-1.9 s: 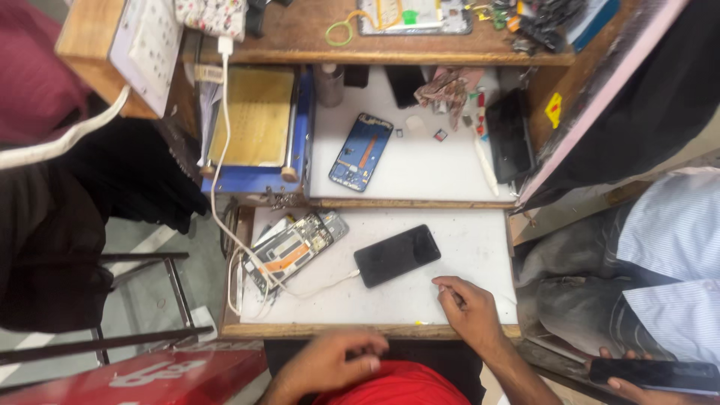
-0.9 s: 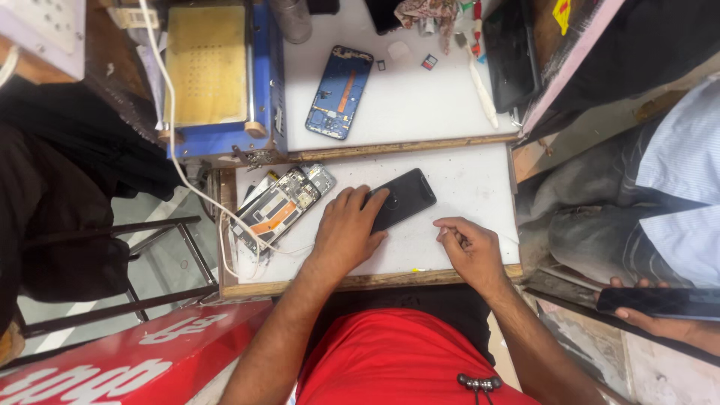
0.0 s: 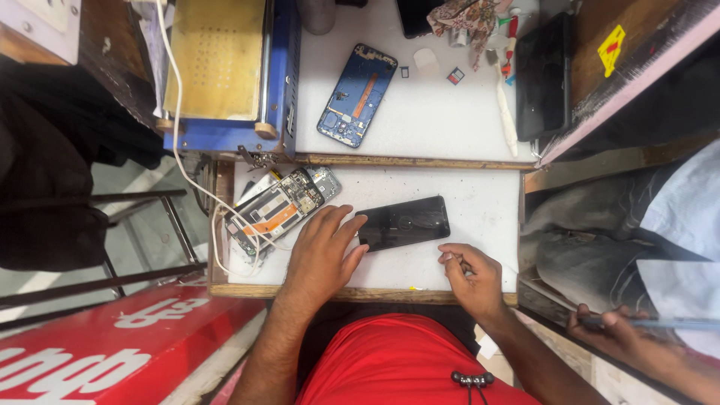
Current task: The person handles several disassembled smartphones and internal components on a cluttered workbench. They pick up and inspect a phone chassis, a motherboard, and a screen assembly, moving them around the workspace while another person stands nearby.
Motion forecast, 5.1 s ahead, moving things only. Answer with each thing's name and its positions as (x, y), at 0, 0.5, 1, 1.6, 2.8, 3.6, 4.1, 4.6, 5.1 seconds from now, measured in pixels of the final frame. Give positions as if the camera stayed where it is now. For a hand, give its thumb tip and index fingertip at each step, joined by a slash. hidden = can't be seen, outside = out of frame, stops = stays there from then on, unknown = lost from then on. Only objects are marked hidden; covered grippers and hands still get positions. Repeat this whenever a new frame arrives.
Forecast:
black smartphone with exposed blue internals: (402, 223) (423, 221) (402, 204) (388, 201) (388, 201) (405, 206) (404, 201) stops
left hand: (368, 250)/(364, 216) (407, 250)/(419, 216) (394, 235)/(399, 197) (423, 288)/(424, 282) (396, 247)/(399, 232) (396, 233)/(402, 196) (394, 232)/(401, 188) (396, 230)/(396, 193) (393, 226)/(393, 188)
right hand: (448, 255)/(442, 246) (468, 253)/(464, 242) (479, 249)/(475, 238) (488, 245)/(484, 235) (471, 248)/(467, 236) (462, 238)/(460, 227) (459, 235)/(456, 224) (464, 233)/(461, 223) (465, 231)/(460, 219)

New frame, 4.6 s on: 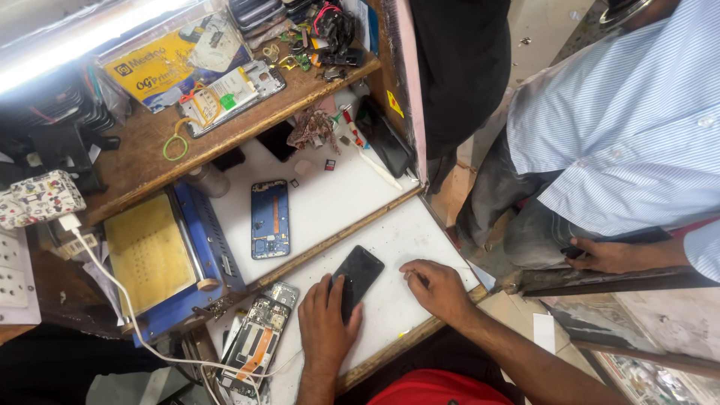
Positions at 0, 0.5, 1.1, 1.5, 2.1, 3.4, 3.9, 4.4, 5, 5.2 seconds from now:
black smartphone with exposed blue internals: (353, 280) (352, 282) (351, 284) (349, 287) (353, 294) (365, 287) (345, 219) (345, 219) (326, 238) (326, 238)
left hand: (359, 309)/(339, 280) (356, 307)/(335, 278) (355, 309)/(333, 278) (354, 312)/(332, 278) (347, 331)/(320, 299) (346, 300)/(338, 288) (329, 232)/(321, 230) (337, 239)/(323, 229) (300, 359)/(293, 353) (275, 386)/(259, 375)
right hand: (411, 279)/(404, 272) (411, 276)/(403, 269) (418, 267)/(412, 247) (529, 246)/(561, 216) (397, 283)/(386, 267) (393, 270)/(387, 243) (399, 247)/(392, 236) (399, 254)/(393, 246) (398, 256)/(392, 252) (395, 259)/(389, 256)

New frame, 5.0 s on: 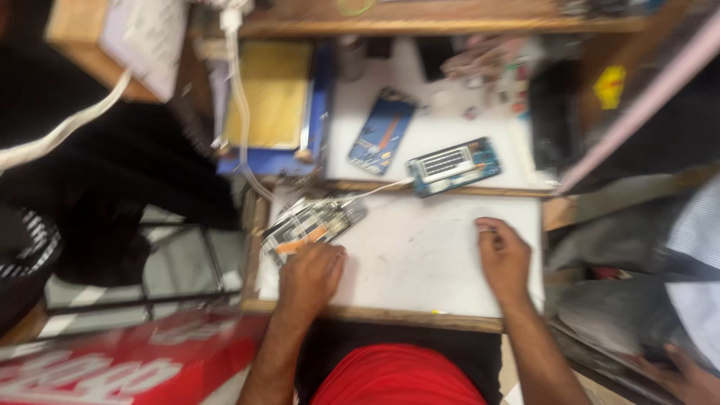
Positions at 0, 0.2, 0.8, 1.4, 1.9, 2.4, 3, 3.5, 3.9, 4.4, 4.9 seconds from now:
phone chassis with orange flex cable: (306, 233) (306, 233) (310, 232) (387, 257) (411, 259) (411, 259) (403, 255) (410, 254) (412, 259) (412, 259) (429, 245)
cracked black screen assembly: hidden hidden hidden (309, 235) (309, 235) (316, 235) (263, 243) (305, 250) (305, 249) (318, 238) (321, 246)
left hand: (349, 257)/(346, 248) (314, 263)/(308, 246) (327, 255)/(326, 214) (395, 279)/(414, 245) (344, 256)/(337, 221) (319, 262)/(321, 227) (283, 272)/(259, 225) (308, 258)/(312, 228) (322, 273)/(306, 242) (343, 267)/(329, 235) (412, 276)/(416, 243)
right hand: (482, 229)/(478, 222) (481, 230)/(476, 224) (478, 235)/(474, 229) (482, 235)/(478, 229) (485, 279)/(486, 256) (470, 280)/(471, 260) (366, 261)/(357, 247) (369, 287)/(360, 265) (449, 274)/(452, 237) (455, 277)/(456, 253) (463, 266)/(473, 238)

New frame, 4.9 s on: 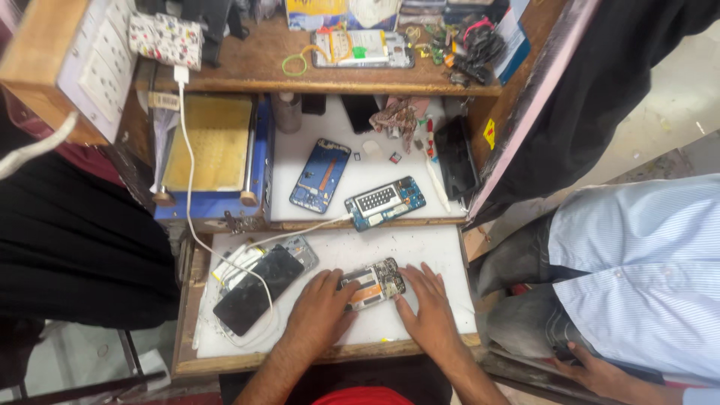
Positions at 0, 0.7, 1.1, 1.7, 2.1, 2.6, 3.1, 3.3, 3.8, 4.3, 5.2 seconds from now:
black smartphone with exposed blue internals: (386, 204) (386, 204) (386, 204) (386, 204) (386, 204) (386, 204) (386, 204) (386, 204) (375, 190) (331, 186) (319, 191)
phone chassis with orange flex cable: (366, 286) (388, 310) (382, 287) (438, 295) (446, 293) (425, 302) (419, 316) (426, 316) (431, 311) (428, 319) (398, 317)
left hand: (353, 319)/(354, 285) (383, 297)/(381, 280) (381, 279)/(376, 277) (296, 309)/(285, 280) (282, 312)/(276, 279) (396, 289)/(393, 279) (398, 290)/(393, 297) (403, 273)/(390, 267) (354, 199)/(357, 189) (310, 186)/(308, 176) (372, 285)/(374, 268)
right hand: (398, 301)/(403, 273) (403, 293)/(408, 248) (375, 323)/(387, 267) (469, 284)/(427, 252) (487, 267)/(436, 245) (459, 292)/(420, 263) (449, 306)/(414, 277) (462, 301)/(425, 274) (460, 290)/(426, 273) (455, 291)/(418, 277) (430, 298)/(390, 283)

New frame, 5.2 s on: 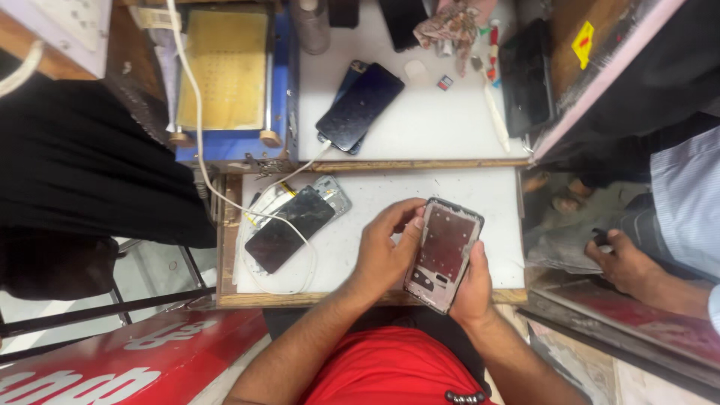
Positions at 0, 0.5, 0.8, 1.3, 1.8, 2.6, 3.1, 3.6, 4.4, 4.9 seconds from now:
phone chassis with orange flex cable: (443, 255) (435, 257) (430, 251) (436, 246) (444, 242) (467, 232) (454, 235) (454, 236) (456, 230) (455, 225)
left hand: (419, 222)/(422, 203) (415, 219)/(418, 205) (411, 209)/(415, 195) (417, 204)/(420, 189) (425, 199)/(428, 184) (426, 208)/(439, 184) (434, 203)/(438, 201) (435, 216)/(434, 196) (422, 203)/(416, 208) (427, 203)/(432, 192)
right hand: (484, 239)/(437, 218) (474, 245)/(446, 219) (470, 238)/(443, 213) (478, 231)/(448, 208) (487, 229)/(458, 203) (507, 229)/(465, 193) (495, 234)/(470, 193) (484, 239)/(463, 198) (493, 221)/(460, 184) (497, 216)/(453, 181)

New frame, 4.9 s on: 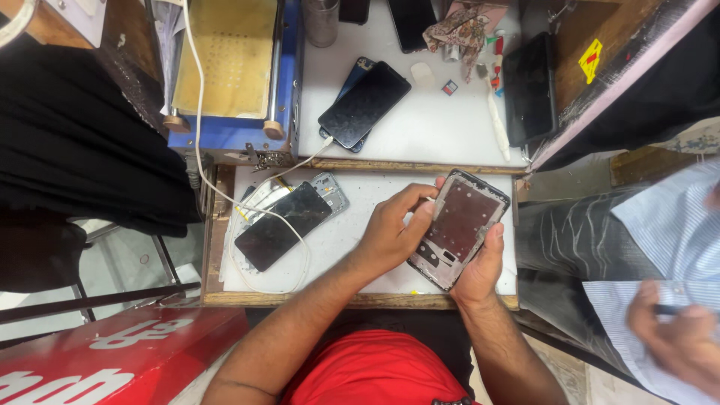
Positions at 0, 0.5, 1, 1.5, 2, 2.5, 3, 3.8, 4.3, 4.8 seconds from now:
phone chassis with orange flex cable: (458, 230) (454, 229) (444, 228) (442, 225) (464, 225) (458, 229) (458, 224) (443, 225) (445, 228) (460, 227)
left hand: (431, 206)/(437, 194) (428, 200)/(433, 193) (423, 206)/(423, 197) (421, 212)/(415, 209) (427, 221)/(414, 220) (431, 221)/(426, 217) (410, 220)/(407, 218) (404, 232)/(408, 224) (413, 224)/(414, 224) (424, 217)/(415, 225)
right hand: (502, 223)/(458, 185) (499, 224)/(458, 184) (470, 232)/(453, 191) (464, 231)/(453, 190) (507, 221)/(467, 179) (482, 235)/(470, 191) (504, 218)/(459, 178) (498, 224)/(459, 183) (496, 215)/(448, 182) (509, 219)/(463, 175)

